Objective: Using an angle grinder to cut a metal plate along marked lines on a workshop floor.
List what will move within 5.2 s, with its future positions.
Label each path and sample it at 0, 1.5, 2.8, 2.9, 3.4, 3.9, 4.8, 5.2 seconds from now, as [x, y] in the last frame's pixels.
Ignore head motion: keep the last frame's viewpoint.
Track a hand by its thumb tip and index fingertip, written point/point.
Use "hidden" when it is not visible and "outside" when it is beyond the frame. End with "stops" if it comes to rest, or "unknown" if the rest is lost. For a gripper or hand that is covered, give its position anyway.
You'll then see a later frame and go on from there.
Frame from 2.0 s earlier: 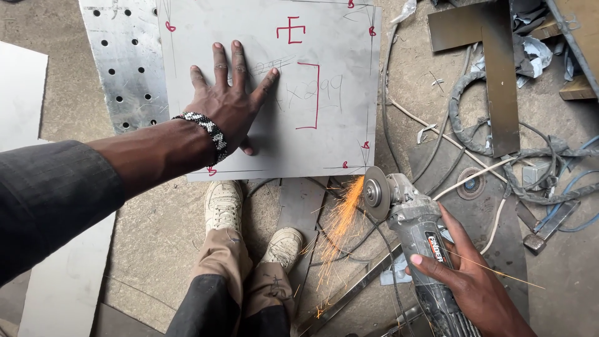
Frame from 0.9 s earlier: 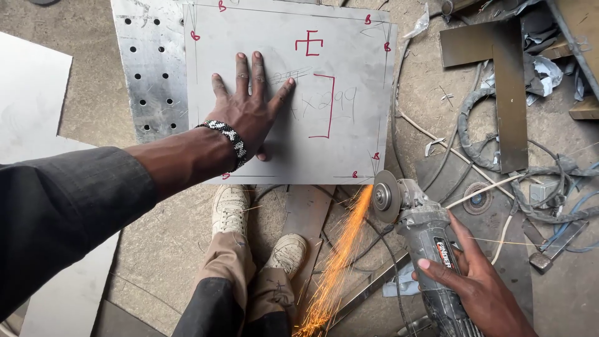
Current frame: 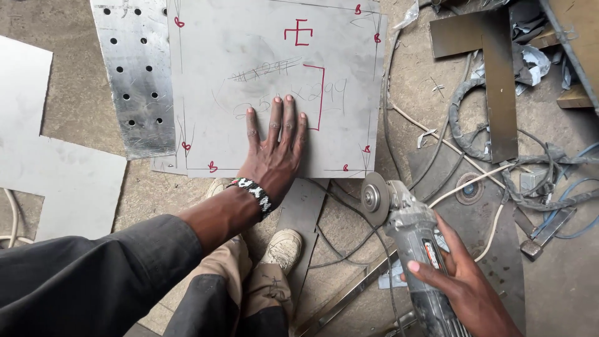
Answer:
angle grinder: [418, 247] [392, 211] [377, 202] [377, 201] [376, 208] [374, 216] [410, 235] [455, 207]
grey metal plate with red markings on one side: [277, 86] [266, 74] [264, 72] [263, 71] [267, 68] [260, 62] [252, 60] [266, 75]
left hand: [269, 151]/[307, 116] [230, 146]/[273, 126] [232, 140]/[271, 125] [233, 139]/[272, 125] [234, 138]/[272, 121] [234, 137]/[272, 116] [238, 170]/[275, 132] [255, 188]/[238, 170]
right hand: [417, 255]/[438, 202] [384, 232]/[376, 168] [369, 222]/[362, 163] [371, 222]/[364, 163] [370, 227]/[367, 167] [366, 238]/[371, 173] [407, 254]/[431, 205] [432, 209]/[472, 167]

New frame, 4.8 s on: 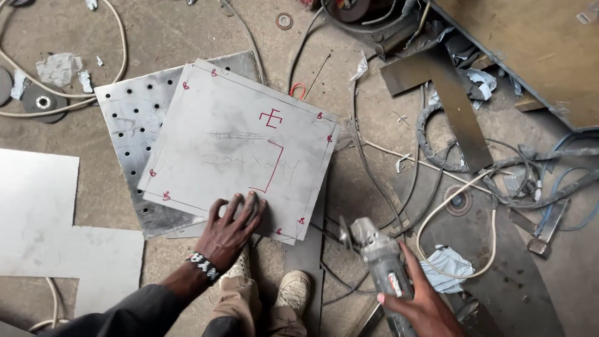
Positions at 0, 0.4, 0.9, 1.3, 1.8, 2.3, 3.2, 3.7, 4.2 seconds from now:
angle grinder: [386, 272] [407, 246] [384, 189] [372, 185] [353, 227] [336, 293] [379, 140] [368, 114] [363, 151]
grey metal plate with red markings on one side: [240, 152] [251, 161] [251, 153] [249, 154] [247, 155] [251, 153] [252, 142] stops
left hand: [242, 238]/[265, 203] [256, 251]/[241, 239] [251, 204]/[248, 221] [251, 203]/[245, 218] [252, 206]/[243, 219] [246, 210]/[237, 224] [214, 153]/[185, 150] stops
right hand: [383, 290]/[401, 242] [386, 252]/[418, 210] [363, 210]/[404, 168] [350, 208]/[387, 165] [341, 252]/[370, 213] [333, 310]/[346, 282] [372, 164]/[393, 112] [361, 141]/[377, 84] [356, 177]/[372, 127]

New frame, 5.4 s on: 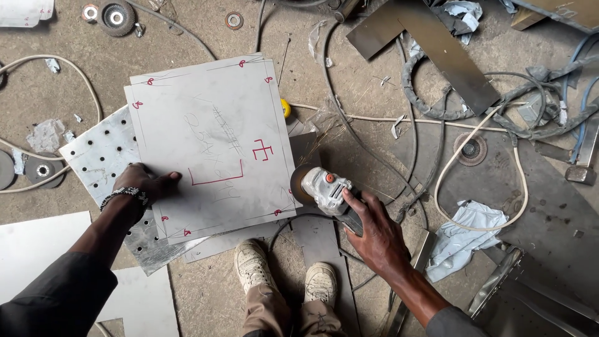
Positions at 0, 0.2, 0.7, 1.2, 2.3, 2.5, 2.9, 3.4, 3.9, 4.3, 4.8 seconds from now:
angle grinder: [344, 208] [347, 221] [352, 260] [368, 184] [355, 179] [364, 174] [315, 106] [325, 130] [356, 182] [390, 250] [408, 259]
grey metal plate with red markings on one side: [212, 147] [212, 146] [212, 146] [208, 172] [209, 172] [219, 178] [224, 176] [226, 178] [224, 177] [204, 165] [210, 205]
left hand: [181, 177]/[157, 179] [180, 176]/[159, 187] [176, 175]/[154, 186] [165, 178]/[147, 167] [167, 171]/[155, 151] [181, 152]/[176, 127] [183, 147]/[183, 127] [183, 146]/[185, 127] [183, 152]/[183, 123] [169, 146]/[146, 137] [208, 284]/[218, 274]
right hand: [349, 231]/[344, 193] [349, 243]/[352, 204] [357, 289]/[356, 244] [367, 214]/[384, 160] [359, 209]/[352, 154] [362, 206]/[369, 146] [321, 134]/[315, 74] [334, 158]/[325, 107] [366, 208]/[359, 168] [398, 279]/[392, 230] [406, 286]/[415, 229]

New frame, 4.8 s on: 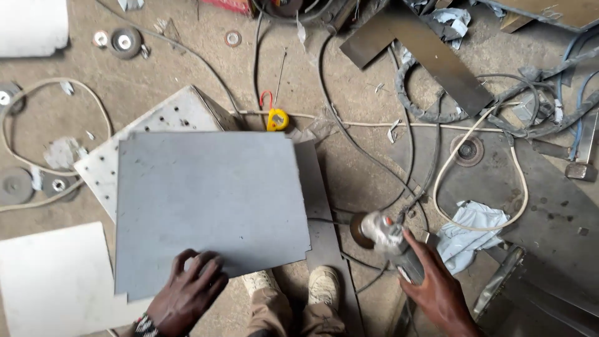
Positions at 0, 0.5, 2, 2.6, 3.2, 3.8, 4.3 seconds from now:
angle grinder: [401, 255] [397, 199] [356, 161] [351, 167] [350, 166] [353, 173] [370, 142]
grey metal plate with red markings on one side: [212, 210] [230, 183] hidden [231, 187] stops
left hand: [212, 283]/[220, 274] [180, 254]/[227, 217] unknown
right hand: [400, 281]/[407, 226] [382, 217]/[411, 164] [365, 189]/[361, 132] [363, 196]/[349, 142] [368, 195]/[350, 144] [367, 198]/[352, 148] [380, 168]/[357, 112]

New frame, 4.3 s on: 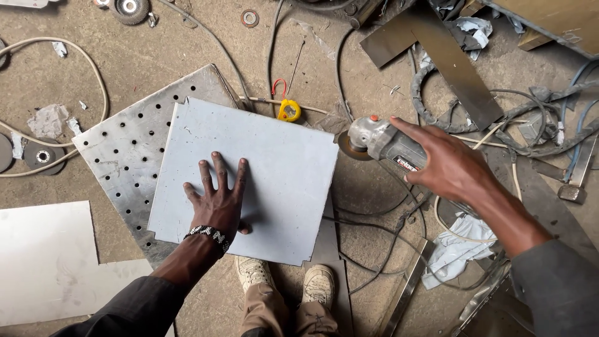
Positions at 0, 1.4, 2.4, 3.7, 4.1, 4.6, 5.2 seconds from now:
angle grinder: [402, 152] [396, 162] [364, 142] [374, 193] [378, 203] [369, 209] [376, 248]
grey metal plate with red markings on one side: [244, 182] [240, 153] [239, 153] [240, 148] stops
left hand: [247, 233]/[243, 162] [280, 226]/[261, 172] [259, 200]/[235, 138] [259, 199]/[230, 136] [260, 197]/[228, 136] stops
right hand: [411, 180]/[392, 119] [389, 183]/[408, 119] [358, 167]/[366, 106] [369, 215]/[378, 164] [371, 226]/[382, 176] [370, 229]/[374, 185] [376, 272]/[383, 232]

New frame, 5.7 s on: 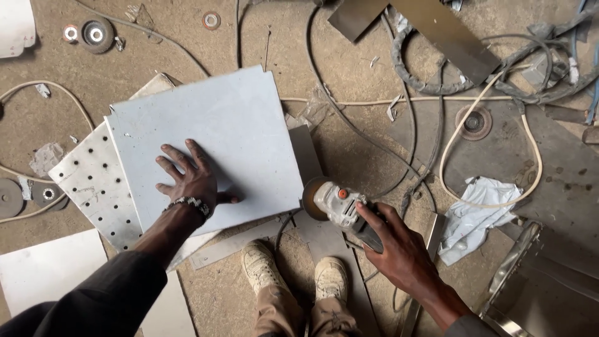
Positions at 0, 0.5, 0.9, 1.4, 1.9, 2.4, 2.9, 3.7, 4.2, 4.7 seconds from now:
angle grinder: [359, 225] [338, 149] [323, 107] [356, 201] [373, 276] [397, 276] [363, 173] [313, 115] [304, 118] [300, 120]
grey metal plate with red markings on one side: [205, 151] [209, 154] [209, 156] [210, 158] [211, 158] [208, 163] [222, 184] [217, 180] stops
left hand: [241, 203]/[187, 143] [240, 199]/[192, 144] [242, 201]/[194, 145] [239, 203]/[192, 146] [241, 151]/[202, 116] [191, 76]/[174, 101] [208, 175]/[154, 134] [227, 197]/[179, 136] stops
right hand: [366, 251]/[362, 204] [343, 172]/[335, 116] [308, 130]/[324, 60] [341, 209]/[364, 162] [371, 297]/[372, 251] [392, 287]/[408, 233] [356, 201]/[365, 133] [335, 146]/[299, 85] [321, 151]/[294, 85] [317, 151]/[291, 88]

